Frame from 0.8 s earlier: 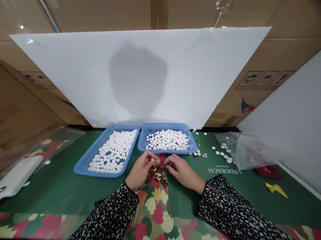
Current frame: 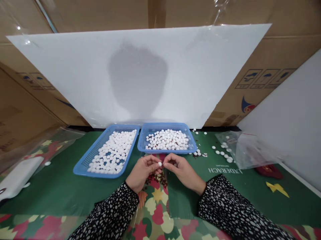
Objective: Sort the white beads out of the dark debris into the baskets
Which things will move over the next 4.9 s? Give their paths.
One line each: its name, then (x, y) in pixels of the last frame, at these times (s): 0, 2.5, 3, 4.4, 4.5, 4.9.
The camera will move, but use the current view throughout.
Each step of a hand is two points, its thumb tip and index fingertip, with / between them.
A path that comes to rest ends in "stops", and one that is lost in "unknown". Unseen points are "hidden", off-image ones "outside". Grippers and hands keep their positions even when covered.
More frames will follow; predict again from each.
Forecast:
right hand: (164, 163)/(165, 165) (167, 166)/(169, 167) (171, 154)/(172, 157) (162, 165)/(161, 166) (161, 164)/(159, 161) (169, 131)/(165, 128)

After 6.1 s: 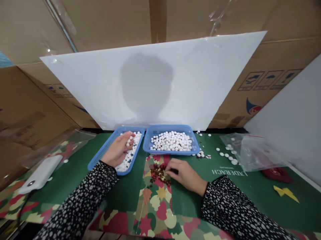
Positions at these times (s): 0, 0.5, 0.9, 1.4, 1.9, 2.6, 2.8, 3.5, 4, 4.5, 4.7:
handful of white beads: (129, 141) (158, 154) (157, 153) (155, 153) (153, 154) (154, 151) (153, 158) (157, 160) (157, 161) (158, 166) (156, 164)
left hand: (134, 133)/(135, 138) (155, 143)/(160, 149) unknown
right hand: (167, 170)/(166, 173) (166, 165)/(161, 165) (164, 171)/(158, 170) (164, 171)/(158, 169) (163, 172)/(156, 168) (174, 142)/(173, 139) (170, 161)/(167, 164) (167, 161)/(168, 161) (166, 161)/(166, 161) (166, 162)/(169, 158) (167, 159)/(165, 153)

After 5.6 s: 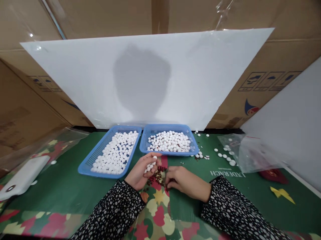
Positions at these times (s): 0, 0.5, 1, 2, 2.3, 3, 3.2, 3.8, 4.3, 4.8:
white bead: (155, 158) (160, 159) (163, 163) (166, 162) (167, 162) hidden hidden hidden hidden hidden
left hand: (158, 158)/(160, 156) (162, 159)/(162, 159) (166, 163)/(166, 164) (165, 161)/(166, 160) (165, 159)/(163, 160) (161, 160)/(160, 161) (162, 159)/(159, 162) (163, 160)/(158, 164) (159, 155)/(158, 161) (159, 157)/(160, 157)
right hand: (167, 185)/(166, 188) (170, 173)/(169, 175) (168, 165)/(168, 167) (167, 164)/(162, 162) (167, 164)/(164, 163) (165, 175)/(164, 178) (166, 165)/(166, 168) (163, 167)/(164, 170) (162, 166)/(161, 164) (167, 175)/(166, 177)

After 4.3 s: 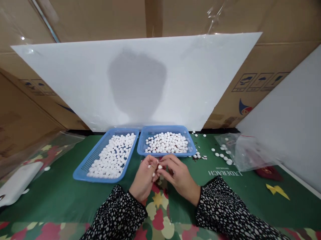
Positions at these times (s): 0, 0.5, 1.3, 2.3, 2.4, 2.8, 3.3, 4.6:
handful of white beads: (150, 167) (148, 172) (151, 176) (153, 169) (153, 170) (153, 168) (154, 169) (147, 174)
white bead: hidden (154, 162) (160, 166) (164, 169) (164, 170) (164, 168) (165, 169) hidden
left hand: (157, 157)/(156, 164) (157, 159)/(159, 160) (161, 163)/(161, 166) (166, 167)/(163, 170) (166, 168)/(164, 171) (166, 166)/(164, 169) (166, 167)/(163, 170) (156, 159)/(154, 165)
right hand: (160, 169)/(159, 167) (166, 177)/(165, 179) (169, 166)/(171, 170) (166, 170)/(167, 172) (166, 170)/(168, 171) (167, 170)/(167, 171) (166, 171)/(167, 173) (164, 171)/(162, 172)

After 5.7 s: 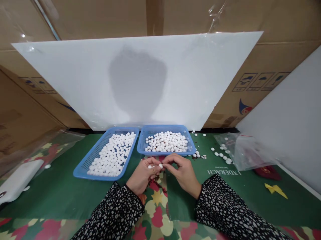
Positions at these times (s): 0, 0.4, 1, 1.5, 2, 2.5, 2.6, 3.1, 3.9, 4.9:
white bead: (160, 165) (159, 165) (163, 149) hidden hidden hidden hidden hidden hidden hidden
white bead: hidden hidden hidden hidden hidden hidden (155, 161) (160, 165) (156, 162) (159, 168)
left hand: (163, 165)/(160, 167) (161, 164)/(157, 167) (155, 154)/(156, 163) (157, 162)/(158, 161) (159, 160)/(158, 159) (157, 159)/(159, 157) (157, 160)/(158, 157) (163, 165)/(160, 166) (158, 161)/(155, 163) (161, 168)/(152, 161)
right hand: (165, 164)/(164, 166) (164, 164)/(161, 165) (163, 150)/(160, 147) (165, 173)/(165, 174) (166, 162)/(166, 165) (162, 181)/(161, 183) (163, 175)/(162, 178) (166, 164)/(164, 165) (162, 167)/(155, 164) (161, 169)/(157, 166)

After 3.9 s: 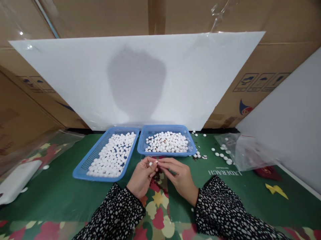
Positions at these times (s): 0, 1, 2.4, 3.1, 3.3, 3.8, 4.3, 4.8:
white bead: (157, 163) (160, 169) hidden hidden hidden hidden hidden hidden
white bead: hidden hidden (158, 162) (161, 164) (161, 165) (163, 169) stops
left hand: (160, 162)/(156, 163) (162, 168)/(154, 162) (160, 161)/(159, 162) (163, 164)/(161, 164) (163, 165)/(162, 165) (165, 169)/(165, 169) (164, 171)/(167, 172) (164, 170)/(163, 168)
right hand: (163, 168)/(156, 165) (162, 169)/(158, 167) (165, 184)/(165, 185) (167, 168)/(169, 167) (166, 171)/(168, 171) (165, 171)/(166, 176) (164, 173)/(170, 172) (163, 177)/(164, 168)

